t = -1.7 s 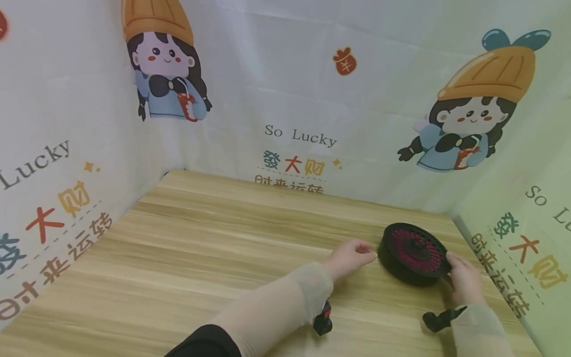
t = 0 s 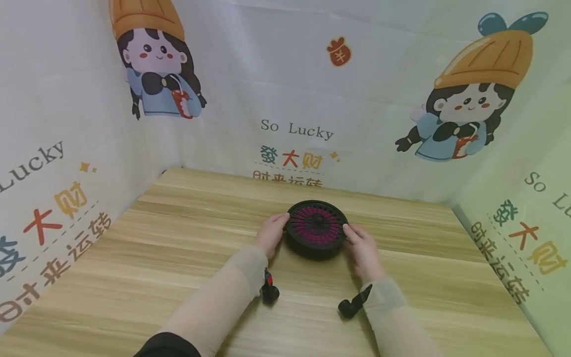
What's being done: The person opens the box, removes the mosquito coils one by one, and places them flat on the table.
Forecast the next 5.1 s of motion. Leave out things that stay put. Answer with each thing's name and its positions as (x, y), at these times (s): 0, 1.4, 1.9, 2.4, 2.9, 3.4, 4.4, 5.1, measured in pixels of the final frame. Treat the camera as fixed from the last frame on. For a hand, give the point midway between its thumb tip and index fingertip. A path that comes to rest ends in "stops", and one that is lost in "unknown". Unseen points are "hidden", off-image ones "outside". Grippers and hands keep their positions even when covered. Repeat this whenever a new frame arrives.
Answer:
round black box base: (316, 233) (290, 236) stops
black slotted lid: (317, 224) (290, 227) (292, 227) (293, 228) (293, 225) (277, 210) (224, 220) (220, 230)
left hand: (283, 212) (257, 210) (284, 212) (287, 215) (286, 213) (270, 200) (222, 209) (220, 216)
right hand: (334, 221) (311, 224) (313, 226) (314, 227) (311, 231) stops

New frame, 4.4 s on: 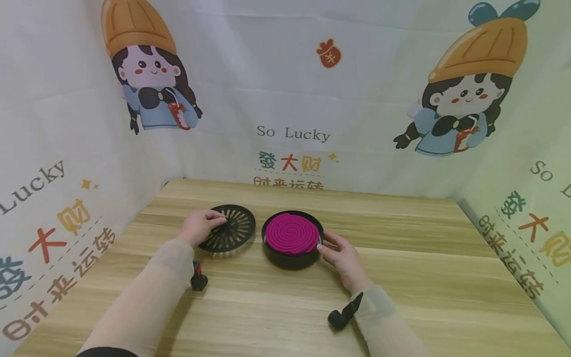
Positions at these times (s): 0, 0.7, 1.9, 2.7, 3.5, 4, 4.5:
black slotted lid: (226, 228) (222, 238) stops
left hand: (224, 217) (223, 224) (249, 219) (260, 221) stops
right hand: (311, 235) (311, 235) (311, 235) (312, 235) (316, 225) (294, 213) (293, 215)

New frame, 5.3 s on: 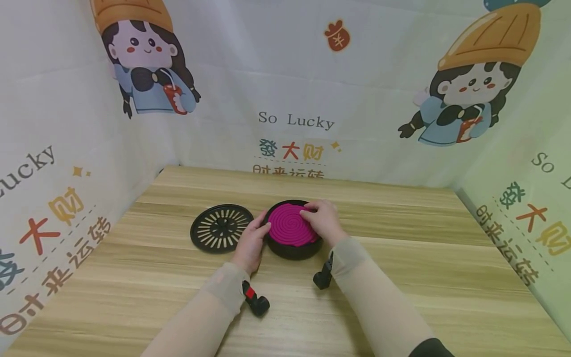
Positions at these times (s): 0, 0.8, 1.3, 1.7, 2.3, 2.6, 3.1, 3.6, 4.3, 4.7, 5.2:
pink mosquito coil: (293, 223) (294, 222) (295, 223) (295, 222) (312, 212) (331, 204) (349, 203) (348, 211) stops
right hand: (294, 207) (298, 204) (299, 208) (302, 208) (320, 203) (338, 198) (353, 202) (352, 207) stops

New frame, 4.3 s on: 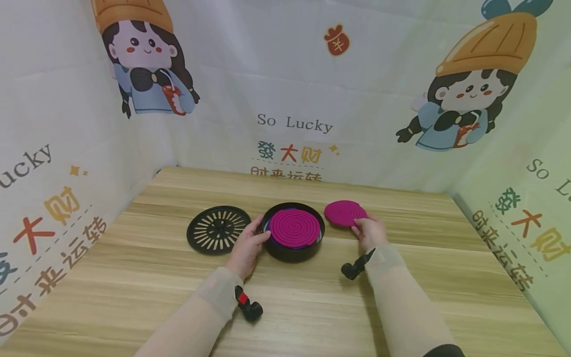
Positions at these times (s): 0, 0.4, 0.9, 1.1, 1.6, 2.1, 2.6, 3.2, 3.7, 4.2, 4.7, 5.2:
right hand: (349, 214) (349, 214) (349, 214) (349, 213) (353, 215) (353, 214) (330, 205) (311, 203) (306, 206) (304, 206) stops

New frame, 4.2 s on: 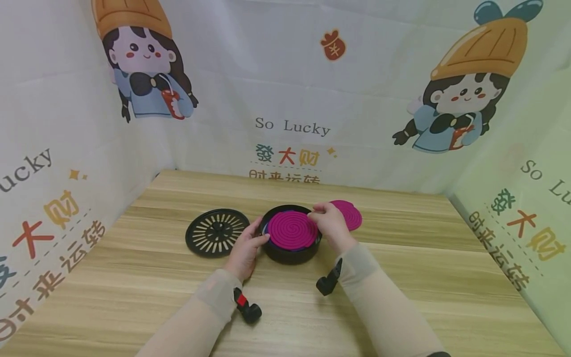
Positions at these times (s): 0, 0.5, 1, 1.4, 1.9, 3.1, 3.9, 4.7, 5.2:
pink mosquito coil: (293, 229) (289, 230) (288, 229) (288, 228) (288, 228) (289, 226) (319, 211) (365, 210) (382, 217)
right hand: (302, 209) (300, 207) (299, 210) (298, 210) (297, 211) (297, 213) (325, 204) (369, 211) (382, 220)

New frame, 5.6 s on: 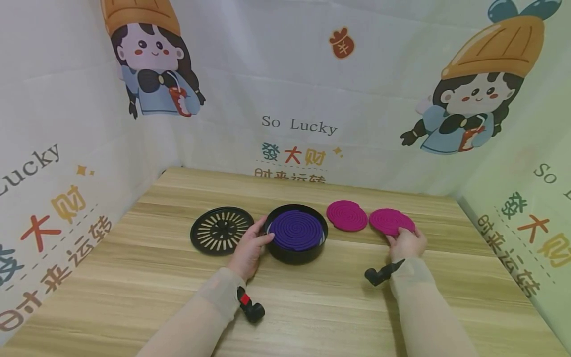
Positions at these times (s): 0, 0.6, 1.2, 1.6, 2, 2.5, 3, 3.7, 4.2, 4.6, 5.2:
right hand: (393, 226) (392, 225) (388, 224) (384, 223) (385, 222) (385, 222) (369, 212) (319, 203) (310, 205) stops

